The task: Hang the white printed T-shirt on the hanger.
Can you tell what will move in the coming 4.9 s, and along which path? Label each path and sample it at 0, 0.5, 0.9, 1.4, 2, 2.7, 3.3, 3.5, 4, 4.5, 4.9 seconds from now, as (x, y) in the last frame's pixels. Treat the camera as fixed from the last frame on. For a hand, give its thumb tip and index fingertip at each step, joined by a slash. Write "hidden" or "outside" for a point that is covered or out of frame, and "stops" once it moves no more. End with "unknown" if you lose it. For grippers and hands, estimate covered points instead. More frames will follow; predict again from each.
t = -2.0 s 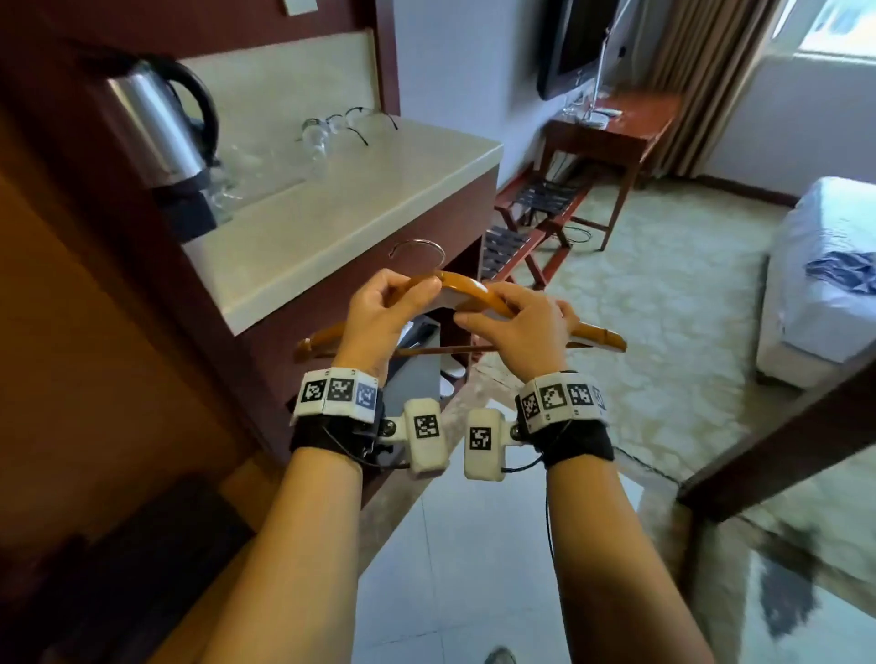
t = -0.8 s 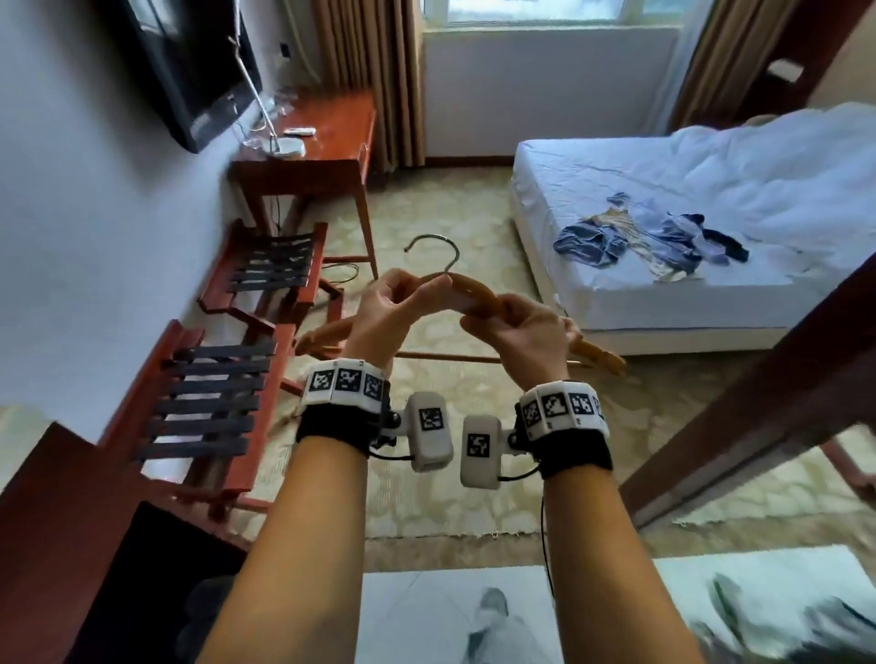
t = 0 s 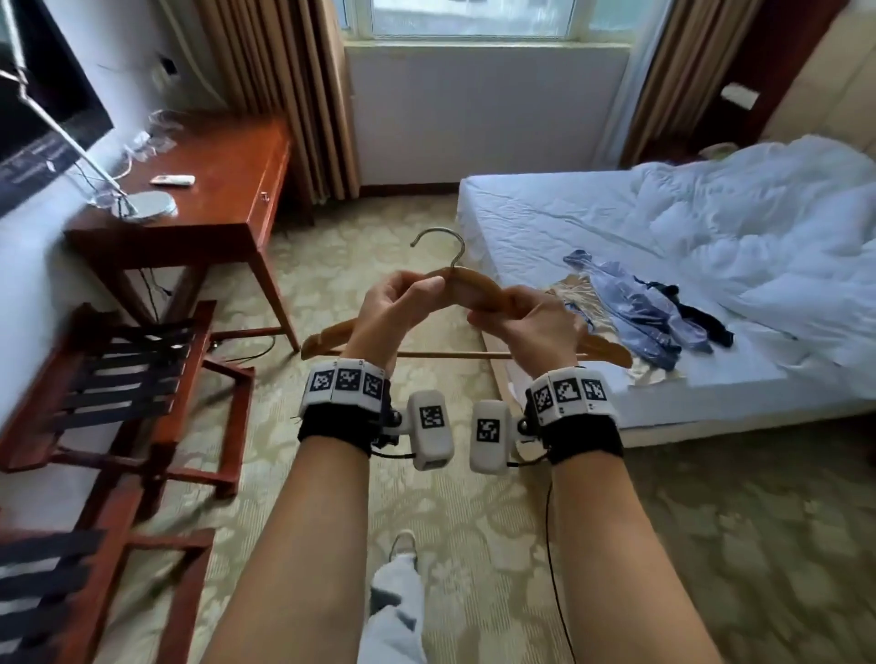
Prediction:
wooden hanger: (463, 292) (534, 155) (608, 131) (675, 132) (714, 170) (667, 234) (639, 255) (640, 257) (636, 250) (628, 235) (653, 216)
white printed T-shirt: (632, 304) (632, 304) (632, 304) (632, 304) (632, 304) (632, 304) (632, 304) (615, 277) (612, 265) (609, 248) (634, 226)
left hand: (439, 277)/(438, 278) (528, 139)/(521, 144) (602, 119)/(599, 119) (669, 127)/(665, 126) (713, 160)/(706, 169) (621, 231)/(623, 232) (604, 258)/(601, 260) (603, 258)/(603, 257) (615, 241)/(613, 253) (603, 229)/(603, 235) (644, 195)/(649, 197)
right hand: (461, 302)/(474, 287) (529, 162)/(539, 158) (609, 141)/(615, 143) (672, 144)/(679, 137) (701, 175)/(704, 172) (659, 239)/(667, 240) (635, 258)/(638, 260) (635, 259)/(638, 260) (631, 252)/(635, 253) (617, 236)/(626, 240) (637, 217)/(647, 220)

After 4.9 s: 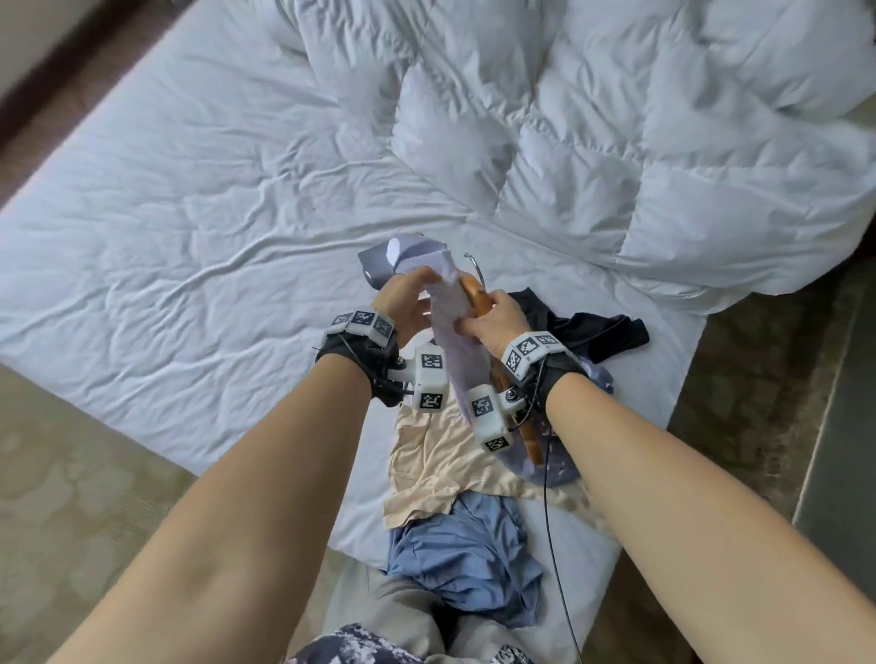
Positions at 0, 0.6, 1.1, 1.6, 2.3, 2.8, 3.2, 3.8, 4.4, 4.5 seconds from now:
wooden hanger: (478, 298) (690, 210) outside outside hidden outside (857, 306) outside (784, 425) (784, 420)
white printed T-shirt: (458, 342) (631, 416) outside hidden hidden (372, 577) outside (398, 600) (471, 542) (482, 548)
left hand: (437, 285)/(449, 280) (562, 279)/(521, 238) (734, 177)/(788, 155) outside outside (378, 306)/(373, 314) (378, 350)/(356, 359) (372, 334)/(388, 335) (404, 243)/(393, 248) (430, 230)/(421, 236)
right hand: (452, 328)/(471, 312) (638, 266)/(638, 283) outside outside unknown

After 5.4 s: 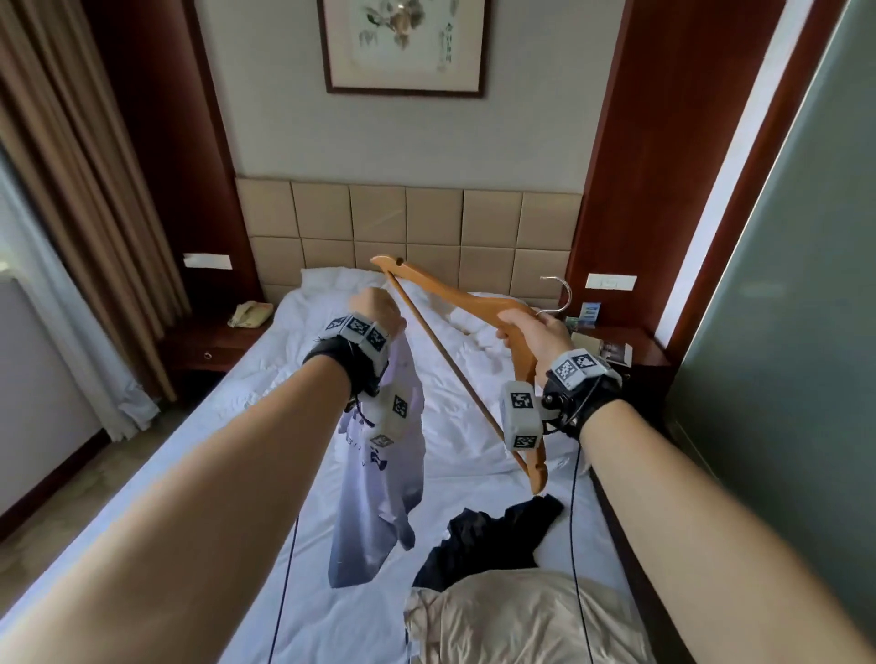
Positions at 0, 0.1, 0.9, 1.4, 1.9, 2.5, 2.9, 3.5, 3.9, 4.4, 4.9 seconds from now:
wooden hanger: (500, 318) (503, 310) (608, 294) (637, 289) (605, 258) (612, 254) (618, 268) (592, 248) (574, 249) (533, 215) (489, 200)
white printed T-shirt: (379, 465) (380, 462) (453, 434) (487, 429) (524, 451) (575, 423) (576, 419) (556, 420) (547, 420) (502, 385) (468, 375)
left hand: (399, 324)/(399, 326) (392, 307)/(391, 315) (433, 242)/(422, 245) (483, 241)/(485, 223) (542, 246)/(548, 238) (607, 213)/(603, 197) (657, 204)/(589, 255) (608, 210)/(573, 228) (590, 216)/(562, 226) (535, 167)/(507, 180) (481, 155)/(451, 179)
right hand: (501, 321)/(504, 326) (508, 298)/(507, 319) (628, 260)/(608, 301) (656, 250)/(650, 294) (602, 275)/(611, 261) (586, 261)/(589, 267) (585, 257)/(588, 238) (601, 240)/(600, 237) (579, 229)/(601, 263) (582, 266)/(596, 293) (594, 281)/(605, 283)

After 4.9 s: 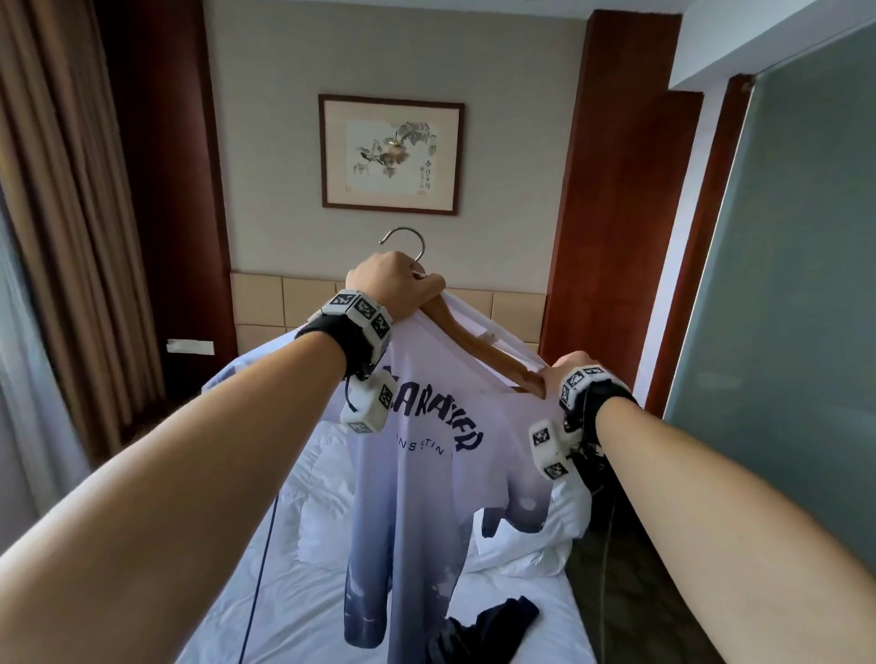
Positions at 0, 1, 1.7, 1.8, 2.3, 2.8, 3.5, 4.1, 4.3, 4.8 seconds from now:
wooden hanger: (438, 312) (398, 327) (413, 325) (418, 318) (440, 304) (449, 302) (417, 302) (397, 291) (401, 290) (421, 292)
white printed T-shirt: (424, 459) (394, 488) (406, 506) (409, 506) (407, 481) (394, 465) (395, 480) (383, 473) (380, 465) (404, 473)
left hand: (432, 280)/(408, 297) (399, 295)/(366, 315) (407, 283)/(398, 326) (396, 284)/(393, 325) (341, 329)/(342, 349) (318, 326)/(316, 342) (404, 329)/(392, 306) (384, 310)/(360, 302) (385, 307)/(362, 301) (406, 312)/(383, 302)
right hand: (535, 375)/(545, 377) (475, 338)/(479, 364) (433, 355)/(429, 345) (441, 349)/(437, 337) (465, 334)/(475, 327) (472, 333)/(480, 334) (431, 332)/(450, 327) (480, 324)/(486, 359) (503, 331)/(506, 364) (515, 329)/(506, 358)

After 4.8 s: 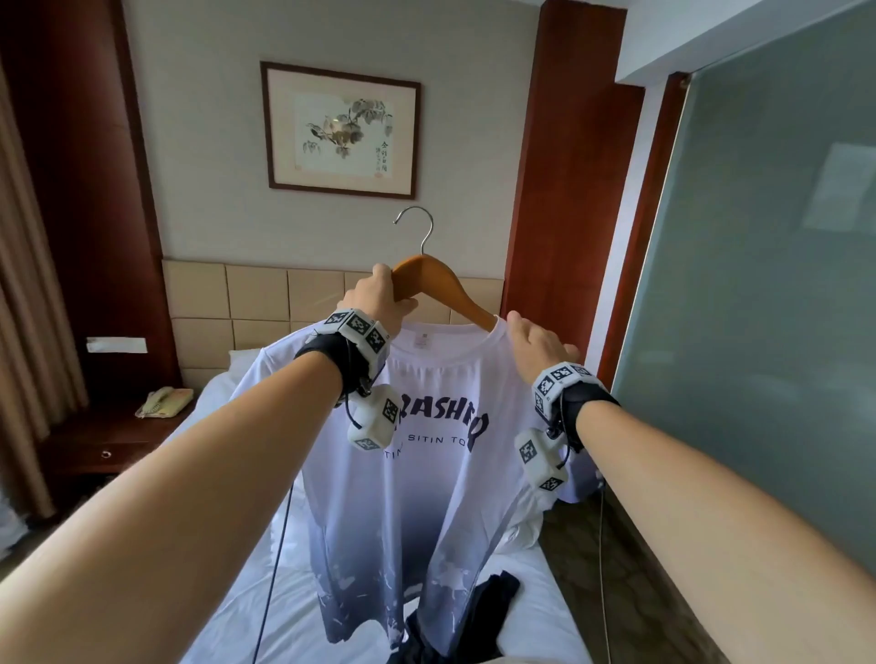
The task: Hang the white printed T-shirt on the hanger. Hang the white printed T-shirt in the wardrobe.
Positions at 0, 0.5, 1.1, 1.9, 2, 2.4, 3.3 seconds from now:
wooden hanger: (426, 278) (494, 300) (681, 360) outside hidden hidden hidden
white printed T-shirt: (418, 465) (467, 503) (656, 595) hidden hidden hidden hidden
left hand: (411, 299)/(384, 289) (477, 322)/(453, 307) (645, 387)/(604, 399) outside outside unknown
right hand: (524, 313)/(511, 342) (528, 340)/(529, 335) (717, 404)/(760, 433) unknown

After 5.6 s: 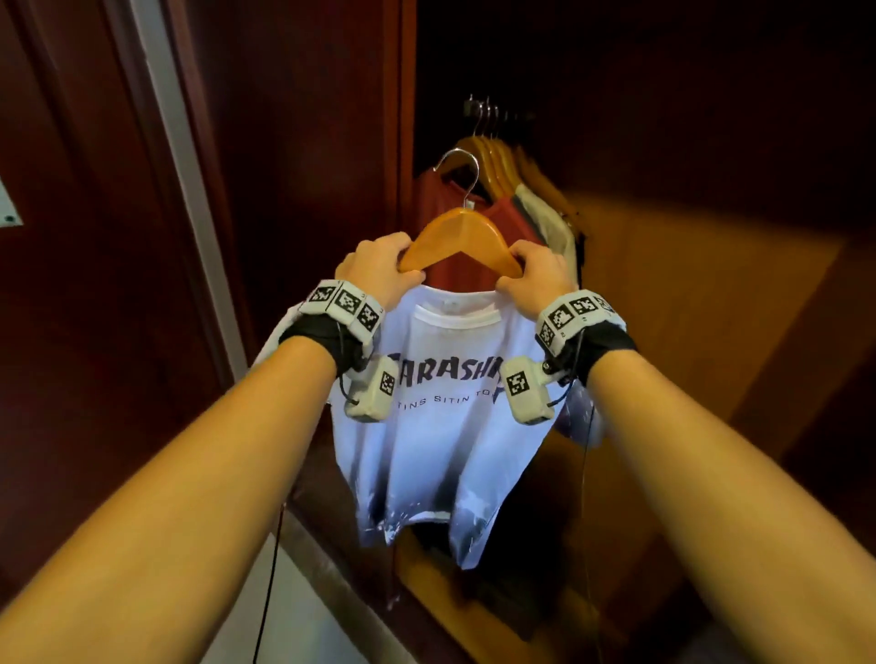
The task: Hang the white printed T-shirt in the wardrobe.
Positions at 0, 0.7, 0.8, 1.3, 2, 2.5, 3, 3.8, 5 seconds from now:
wooden hanger: (461, 235) (599, 213) (604, 219) (650, 246) (694, 270) (669, 266) (643, 274) (630, 251) (601, 220)
white printed T-shirt: (438, 411) (593, 403) (604, 407) (625, 429) (721, 436) (711, 454) (692, 454) (704, 437) (653, 421)
left hand: (418, 275)/(404, 272) (566, 222)/(545, 225) (564, 210)/(551, 206) (568, 259)/(575, 227) (582, 275)/(578, 243) (575, 281)/(561, 253) (557, 303)/(558, 278) (563, 285)/(558, 274) (567, 267)/(535, 272)
right hand: (496, 287)/(495, 278) (643, 242)/(646, 220) (649, 246)/(652, 225) (694, 273)/(690, 262) (725, 287)/(749, 277) (706, 290)/(729, 282) (687, 289)/(700, 286) (680, 257)/(689, 254) (639, 257)/(642, 239)

